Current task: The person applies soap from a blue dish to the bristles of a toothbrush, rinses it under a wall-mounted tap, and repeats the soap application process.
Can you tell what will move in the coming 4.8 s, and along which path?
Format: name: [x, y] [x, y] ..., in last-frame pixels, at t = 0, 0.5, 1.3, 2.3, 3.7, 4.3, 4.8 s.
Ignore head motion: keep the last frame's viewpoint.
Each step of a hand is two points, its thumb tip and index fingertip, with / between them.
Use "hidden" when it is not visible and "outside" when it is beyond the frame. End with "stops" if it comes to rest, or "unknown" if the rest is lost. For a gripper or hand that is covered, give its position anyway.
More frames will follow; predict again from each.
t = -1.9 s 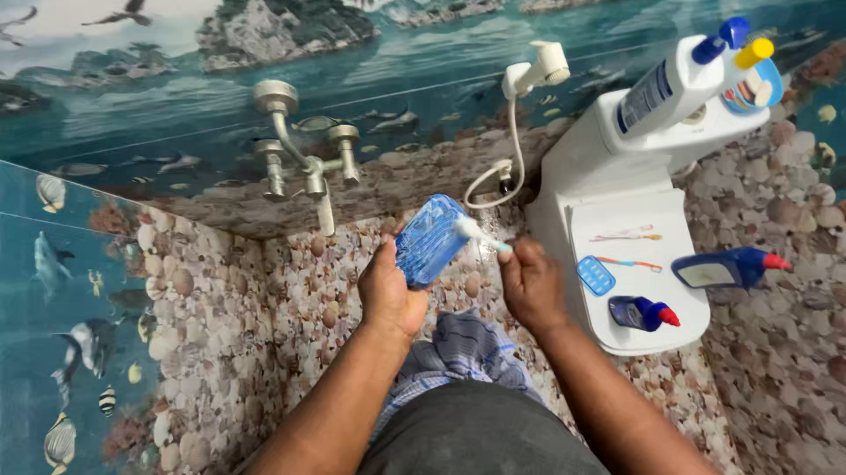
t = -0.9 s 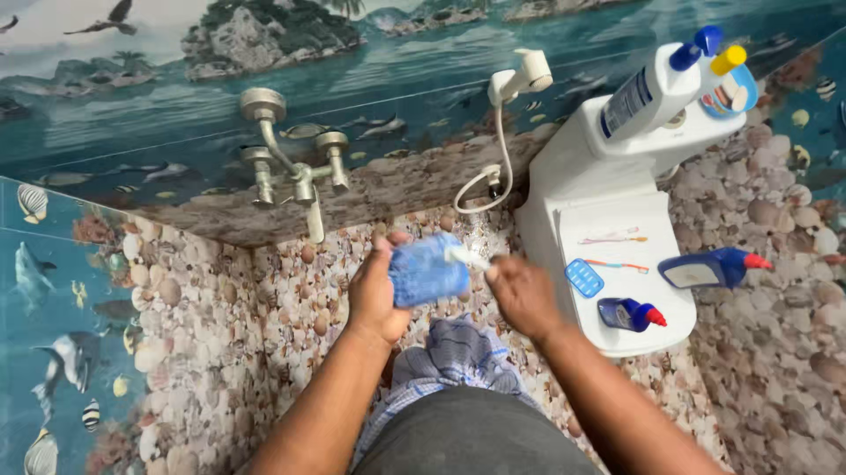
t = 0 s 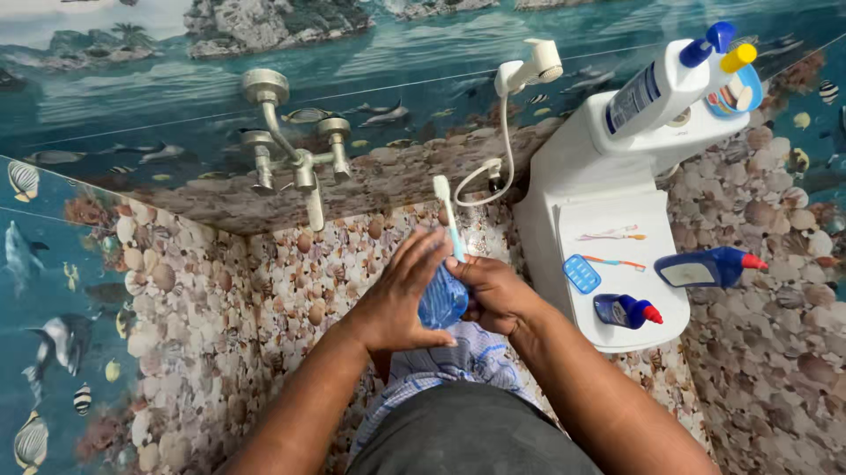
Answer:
blue plastic soap dish: [443, 297] [433, 293] [414, 264] [416, 251] [436, 263] [409, 258] [415, 258]
white and light blue toothbrush: [452, 227] [472, 246] [462, 284] [473, 255] [452, 258] [439, 243] [434, 248]
left hand: [450, 342]/[444, 244] [446, 327]/[444, 261] [430, 291]/[412, 235] [411, 278]/[390, 229] [437, 292]/[407, 219] [374, 252]/[421, 239] [378, 253]/[422, 241]
right hand: [453, 258]/[450, 268] [485, 259]/[475, 281] [481, 279]/[490, 285] [484, 261]/[505, 270] [472, 258]/[492, 262] [465, 264]/[467, 262] [462, 268]/[471, 272]

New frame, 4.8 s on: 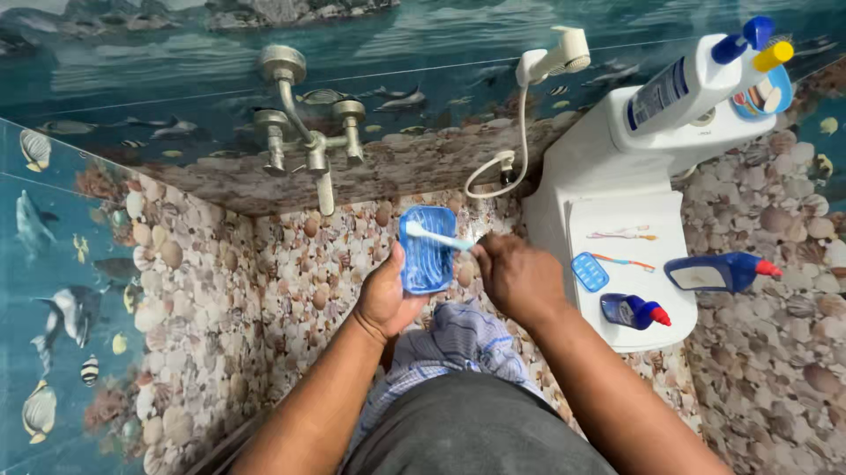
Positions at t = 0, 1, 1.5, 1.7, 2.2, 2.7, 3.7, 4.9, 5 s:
blue plastic soap dish: [427, 249] [416, 248] [419, 259] [428, 268] [437, 278] [444, 262] [446, 255] [419, 253] [417, 255]
white and light blue toothbrush: [447, 240] [454, 270] [458, 258] [472, 239] [470, 237] [463, 256] [458, 249] [445, 308] [457, 286]
left hand: [391, 242]/[435, 233] [402, 242]/[421, 220] [398, 245]/[422, 235] [407, 252]/[438, 253] [414, 256]/[453, 272] [425, 262]/[446, 241] [412, 249]/[449, 238] [427, 259]/[421, 210] [422, 253]/[419, 208]
right hand: [474, 261]/[483, 266] [476, 269]/[498, 273] [484, 252]/[507, 255] [493, 240]/[510, 245] [502, 237]/[503, 231] [477, 280]/[478, 302] [482, 260]/[500, 275] [465, 314]/[484, 338] [478, 301]/[494, 317]

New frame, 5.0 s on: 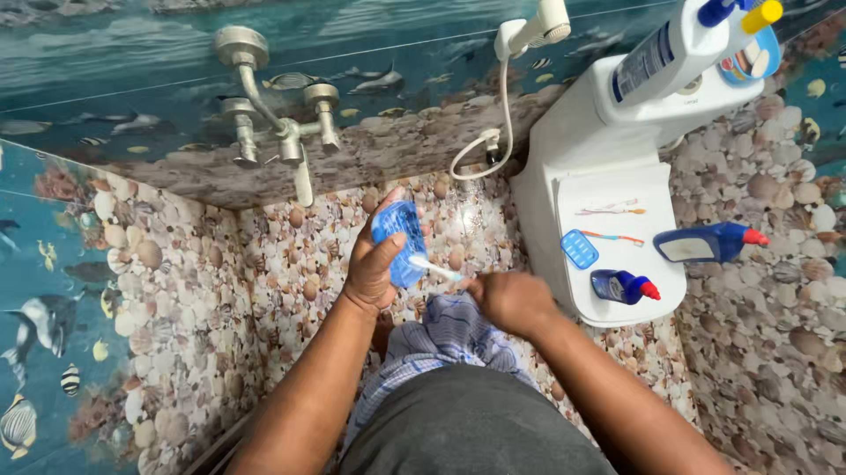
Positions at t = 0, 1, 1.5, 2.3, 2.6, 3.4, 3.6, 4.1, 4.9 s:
blue plastic soap dish: [399, 241] [433, 272] [451, 280] [443, 289] [445, 287] [453, 295] [449, 292] [447, 281] [407, 259]
white and light blue toothbrush: [443, 272] [454, 204] [446, 211] [437, 236] [444, 228] [431, 229] [431, 227] [429, 216] [410, 217]
metal tap lever handle: [246, 161] [246, 161] [246, 161] [246, 161] [246, 161] [246, 161] [246, 161] [246, 161] [259, 148]
left hand: [403, 239]/[399, 194] [424, 268]/[415, 231] [430, 280]/[425, 242] [418, 275]/[436, 263] [424, 272]/[428, 259] [438, 256]/[431, 253] [437, 251]/[428, 251] [425, 246]/[420, 244] [258, 140]/[246, 155]
right hand: [464, 286]/[481, 302] [447, 253]/[448, 244] [457, 248]/[456, 240] [450, 270]/[461, 264] [458, 271]/[465, 270] [455, 278]/[449, 262] [452, 274]/[448, 266] [445, 263]/[446, 259] [406, 247]/[401, 248]

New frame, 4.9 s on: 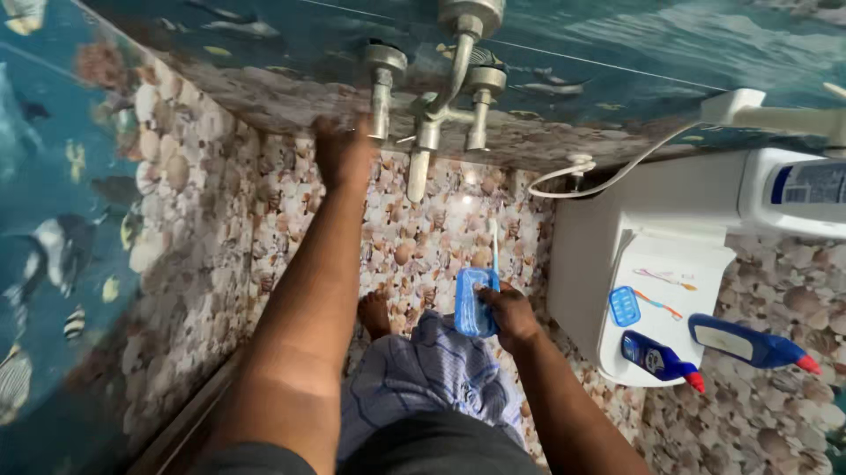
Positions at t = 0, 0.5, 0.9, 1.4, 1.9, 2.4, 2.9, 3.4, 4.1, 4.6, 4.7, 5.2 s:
blue plastic soap dish: [476, 302] [419, 210] [440, 175] [417, 179] [405, 203] [424, 192] [436, 193] [427, 200] [407, 176] [403, 196] [416, 197] [432, 196]
white and light blue toothbrush: [494, 257] [469, 221] [450, 196] [430, 168] [424, 156] [461, 153] [497, 149] [470, 160] [434, 174] [447, 226] [445, 226] [464, 238]
left hand: [359, 114]/[333, 121] [423, 215]/[421, 200] [449, 195]/[433, 157] [422, 191]/[398, 160] [390, 204]/[393, 199] [411, 186]/[409, 180] [420, 191]/[423, 186] [394, 172]/[403, 190] [390, 194]/[393, 169] [387, 209]/[381, 192] [398, 204]/[392, 187] [415, 192]/[418, 180]
right hand: [479, 290]/[472, 288] [425, 212]/[425, 203] [416, 189]/[415, 182] [416, 192]/[413, 188] [429, 177]/[422, 182] [449, 181]/[447, 178] [462, 169]/[461, 165] [455, 185]/[453, 184] [444, 195]/[438, 197] [455, 231]/[443, 243] [456, 230]/[443, 238] [463, 232]/[455, 221]

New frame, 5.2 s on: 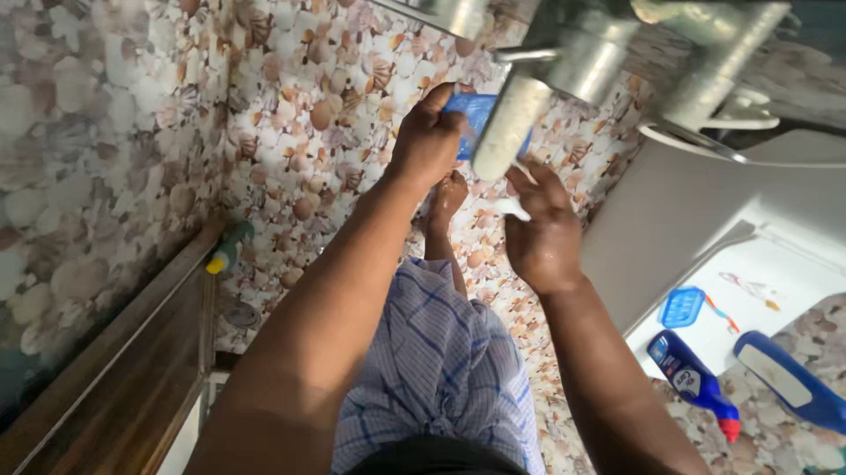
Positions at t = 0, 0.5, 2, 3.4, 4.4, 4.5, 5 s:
blue plastic soap dish: [484, 127] [503, 133] outside outside outside outside outside
white and light blue toothbrush: [517, 214] [497, 174] outside outside outside outside outside
left hand: [461, 112]/[471, 93] [458, 122]/[462, 113] outside outside outside outside outside
right hand: [517, 203]/[513, 183] [488, 186]/[490, 152] outside outside outside outside outside

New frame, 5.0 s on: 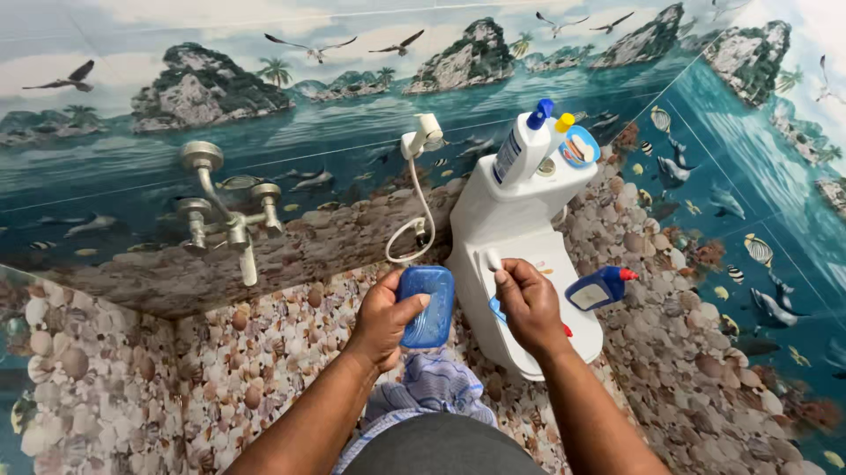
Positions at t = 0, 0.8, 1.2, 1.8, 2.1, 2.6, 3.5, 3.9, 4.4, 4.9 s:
blue plastic soap dish: [426, 306] [443, 315] [438, 321] [434, 320] [433, 319] [432, 318] [429, 323] stops
white and light blue toothbrush: [501, 277] [492, 328] [486, 328] [483, 324] [483, 324] [481, 324] [477, 324] [480, 325] [475, 332] [471, 337]
left hand: [426, 299]/[430, 281] [432, 307]/[428, 281] [426, 307]/[427, 289] [422, 303]/[422, 286] [422, 301]/[423, 283] [419, 301]/[422, 282] [412, 288]/[418, 289] [416, 300]/[422, 287] [412, 298]/[412, 268] [412, 299]/[406, 272]
right hand: [495, 274]/[491, 272] [465, 317]/[460, 297] [458, 318]/[453, 301] [456, 315]/[449, 301] [455, 314]/[450, 299] [453, 313]/[449, 300] [449, 317]/[447, 305] [451, 318]/[449, 306] [455, 314]/[446, 308] [455, 319]/[445, 313]

